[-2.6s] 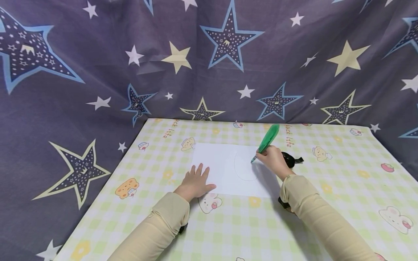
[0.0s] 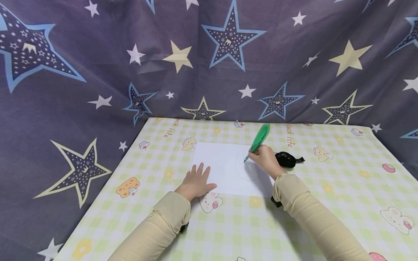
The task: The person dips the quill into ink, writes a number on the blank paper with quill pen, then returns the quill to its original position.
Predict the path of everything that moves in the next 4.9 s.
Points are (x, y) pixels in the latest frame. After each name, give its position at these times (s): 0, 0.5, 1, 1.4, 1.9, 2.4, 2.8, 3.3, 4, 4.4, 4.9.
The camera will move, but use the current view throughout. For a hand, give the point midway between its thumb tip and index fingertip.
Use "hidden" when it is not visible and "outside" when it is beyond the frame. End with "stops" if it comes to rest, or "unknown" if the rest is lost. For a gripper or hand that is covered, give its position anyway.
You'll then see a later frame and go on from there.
green feather quill pen: (258, 141) (256, 141) (254, 142) (252, 142) (251, 143) stops
right hand: (244, 153) (242, 154) (240, 154) (239, 155) (237, 156) (237, 156) stops

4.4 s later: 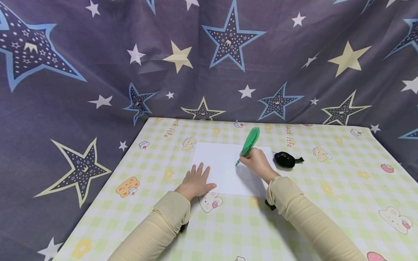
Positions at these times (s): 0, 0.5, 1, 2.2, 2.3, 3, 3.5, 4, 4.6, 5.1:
green feather quill pen: (249, 145) (248, 145) (248, 145) (265, 139) (267, 139) (276, 138) (284, 137) (290, 138) (300, 138) (308, 140)
right hand: (235, 157) (235, 158) (235, 159) (245, 149) (246, 149) (255, 147) (261, 147) (267, 147) (275, 146) (283, 146)

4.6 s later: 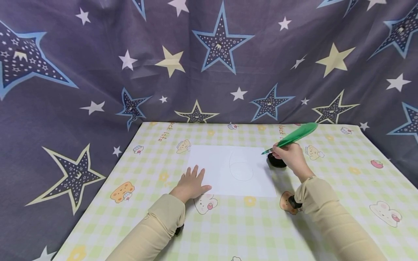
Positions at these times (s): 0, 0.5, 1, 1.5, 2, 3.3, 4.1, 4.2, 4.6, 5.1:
green feather quill pen: (291, 138) (299, 139) (311, 140) (318, 141) (321, 142) (319, 147) (315, 153) (313, 153) (307, 150) (305, 158)
right hand: (267, 146) (275, 145) (286, 146) (292, 147) (295, 148) (295, 150) (294, 150) (294, 149) (301, 144) (294, 145)

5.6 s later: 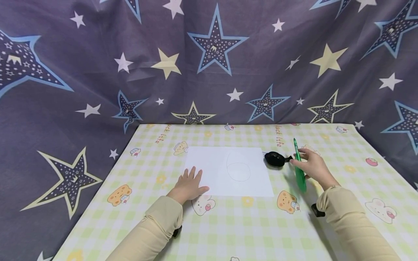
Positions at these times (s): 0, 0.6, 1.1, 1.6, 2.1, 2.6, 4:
green feather quill pen: (299, 167) (303, 173) (300, 177) (299, 180) (297, 181) stops
right hand: (287, 153) (287, 160) (287, 166) (288, 168) (287, 171) (286, 173) (290, 166)

